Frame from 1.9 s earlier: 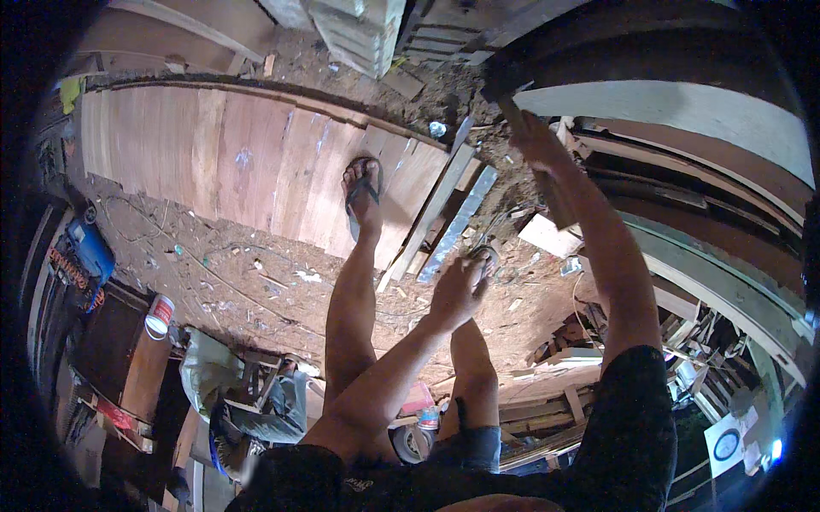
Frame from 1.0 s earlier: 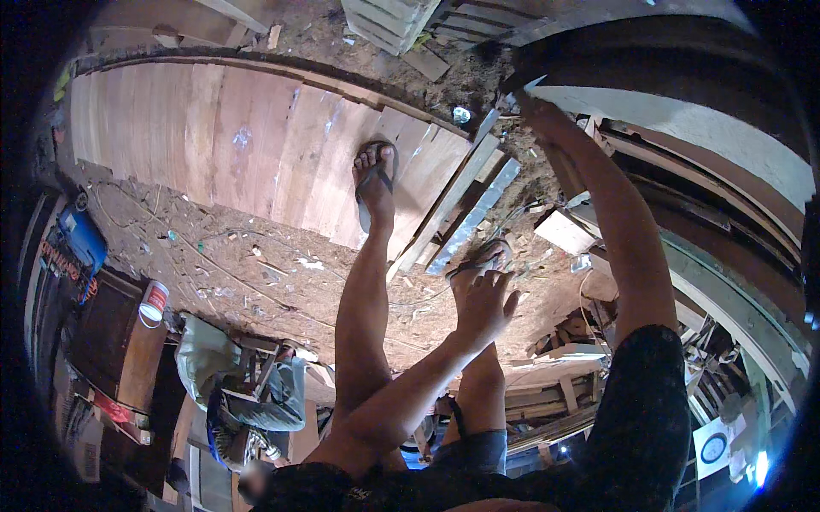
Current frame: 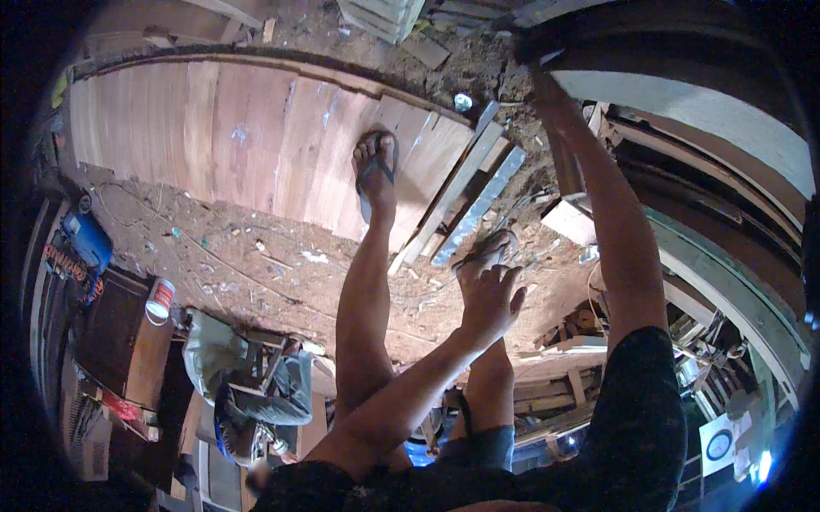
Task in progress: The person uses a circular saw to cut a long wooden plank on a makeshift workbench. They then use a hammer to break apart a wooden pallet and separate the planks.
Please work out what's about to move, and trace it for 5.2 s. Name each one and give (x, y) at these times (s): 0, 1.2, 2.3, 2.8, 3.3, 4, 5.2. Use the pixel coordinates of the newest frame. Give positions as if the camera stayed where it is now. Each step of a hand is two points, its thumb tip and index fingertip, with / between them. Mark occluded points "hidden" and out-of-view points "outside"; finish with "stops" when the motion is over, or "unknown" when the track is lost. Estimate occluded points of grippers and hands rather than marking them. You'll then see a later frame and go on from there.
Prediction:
wooden-handled hatchet: (547, 102) (513, 96) (536, 107) (503, 130) (472, 221) (418, 188) (354, 289)
left hand: (522, 289)/(515, 267) (511, 291)/(504, 266) (516, 287)/(513, 256) (506, 282)/(509, 250) (426, 303)/(424, 281) (410, 299)/(419, 290) (400, 330)/(406, 323)
right hand: (526, 101)/(529, 63) (500, 101)/(501, 63) (525, 112)/(530, 75) (497, 138)/(489, 101) (457, 221)/(462, 222) (406, 201)/(413, 202) (365, 283)/(359, 282)

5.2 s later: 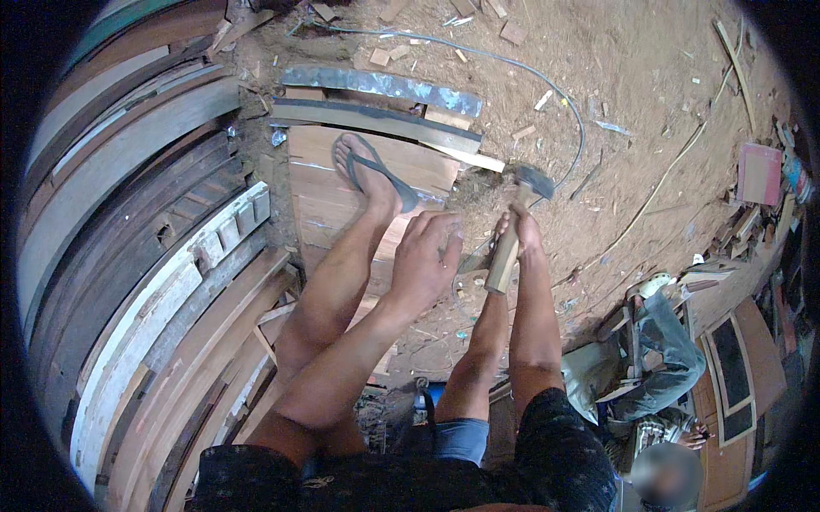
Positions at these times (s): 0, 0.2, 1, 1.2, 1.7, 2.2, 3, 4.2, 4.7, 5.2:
wooden-handled hatchet: (516, 218) (549, 234) (450, 201) (447, 191) (509, 208) (448, 191) (529, 218) (497, 210) (461, 193) (448, 174)
left hand: (458, 236)/(456, 219) (461, 245)/(458, 228) (467, 254)/(466, 242) (472, 255)/(473, 245) (475, 257)/(475, 245) (480, 264)/(480, 253) (486, 268)/(488, 256) (492, 273)/(492, 261) (482, 268)/(483, 257) (474, 255)/(475, 244)
right hand: (516, 201)/(510, 208) (559, 212)/(550, 216) (443, 209)/(454, 206) (442, 203)/(453, 206) (493, 213)/(491, 216) (439, 202)/(447, 206) (525, 208)/(515, 215) (497, 188)/(487, 196) (453, 195)/(464, 184) (444, 192)/(458, 190)

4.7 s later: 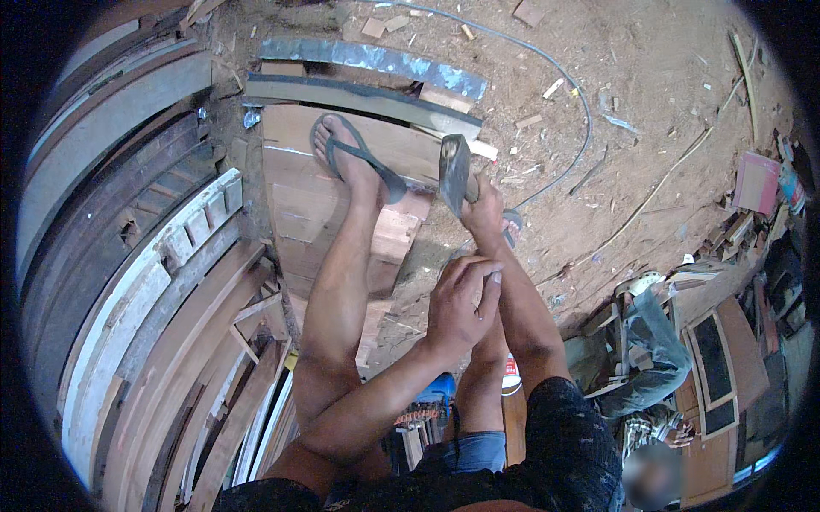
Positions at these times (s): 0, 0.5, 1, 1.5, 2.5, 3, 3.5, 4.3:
wooden-handled hatchet: (466, 187) (453, 165) (306, 96) (438, 152) (569, 375) (560, 371) stops
left hand: (496, 277)/(497, 265) (493, 266)/(495, 252) (396, 206)/(406, 199) (324, 212)/(338, 204) unknown
right hand: (458, 189)/(470, 177) (448, 184)/(463, 183) (316, 111)/(331, 93) (427, 180)/(458, 179) (554, 386)/(550, 386) (545, 375)/(543, 381) stops

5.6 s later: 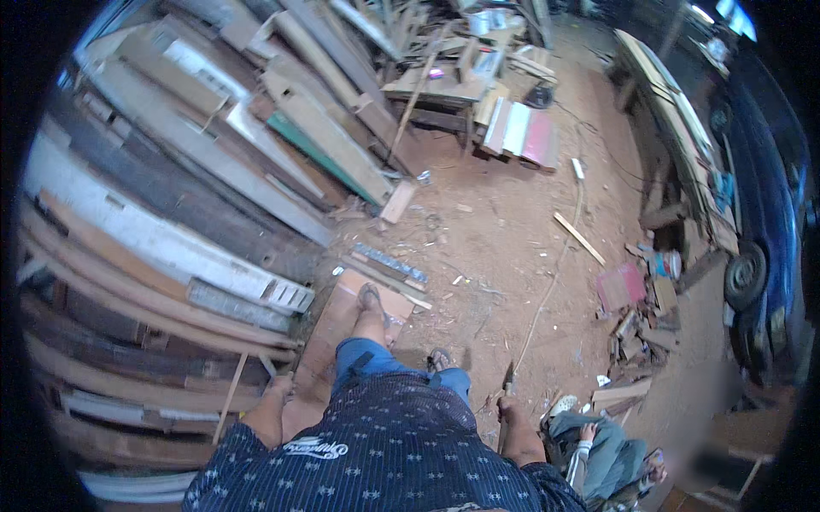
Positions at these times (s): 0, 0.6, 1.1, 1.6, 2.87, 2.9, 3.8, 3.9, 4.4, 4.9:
wooden-handled hatchet: (506, 394) (505, 406) (488, 396) (468, 422) (432, 417) (432, 416) (496, 403) (507, 386) (537, 322) (553, 245)
left hand: (295, 367)/(296, 379) (320, 382)/(323, 383) (309, 414)/(313, 419) (292, 490)/(296, 484) (248, 472)/(252, 469) (251, 473)/(256, 470) (354, 386)/(349, 390) (399, 360)/(399, 361) (460, 238)/(451, 251) (457, 81)/(453, 102)
right hand: (499, 397)/(499, 401) (494, 407)/(497, 411) (478, 398)/(481, 403) (461, 427)/(464, 432) (424, 420)/(427, 428) (424, 420)/(427, 428) (487, 404)/(486, 409) (498, 384)/(496, 390) (529, 319)/(528, 327) (551, 248)/(549, 254)

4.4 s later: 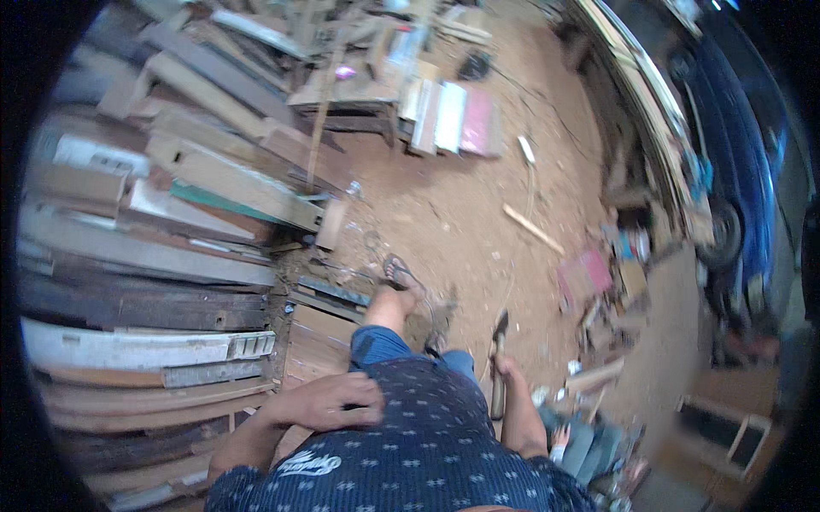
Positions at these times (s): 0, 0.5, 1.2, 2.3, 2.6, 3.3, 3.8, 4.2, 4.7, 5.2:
wooden-handled hatchet: (498, 358) (508, 276) (422, 103) hidden hidden hidden hidden hidden hidden hidden
left hand: (378, 421)/(375, 415) (331, 204)/(336, 226) (302, 72)/(311, 99) (370, 210)/(379, 220) (427, 336)/(448, 338) (406, 510)/(428, 494) outside outside outside outside
right hand: (489, 357)/(490, 364) (505, 280)/(504, 287) (410, 96)/(412, 103) (419, 134)/(420, 134) (378, 164)/(379, 165) (311, 322)/(316, 313) (291, 450)/(293, 439) (289, 470)/(292, 465) (314, 474)/(316, 473) outside

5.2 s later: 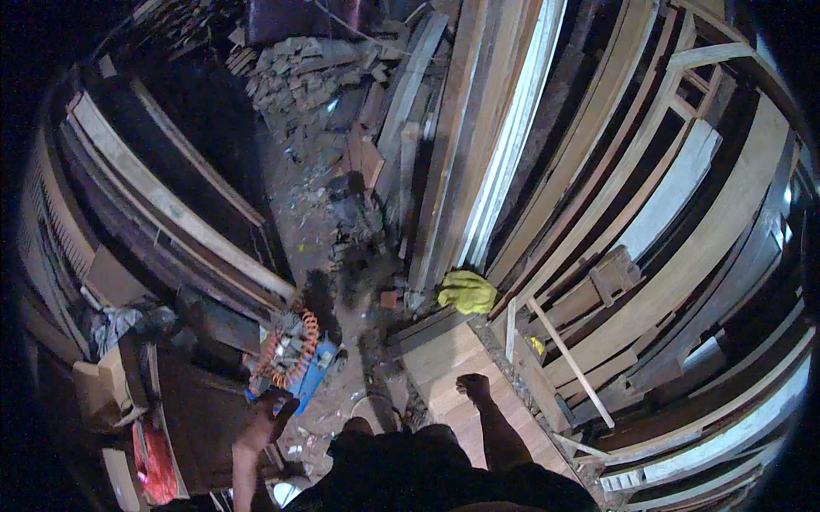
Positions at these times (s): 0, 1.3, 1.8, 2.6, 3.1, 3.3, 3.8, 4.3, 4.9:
long brown wooden plank: (442, 154) (497, 109) (480, 112) (563, 201) (526, 379) (526, 395) (549, 470) outside outside
left hand: (296, 408)/(291, 399) (493, 104)/(469, 91) (466, 111)/(444, 94) (446, 113)/(429, 96) (506, 112)/(492, 99) (489, 103)/(468, 84) (443, 353)/(455, 352) (443, 424)/(445, 420) (479, 464)/(460, 466)
right hand: (459, 377)/(458, 380) (459, 365)/(450, 375) (458, 363)/(451, 375) (486, 174)/(484, 181) (521, 322)/(539, 323) (506, 336)/(524, 333) (508, 471)/(523, 468) outside outside

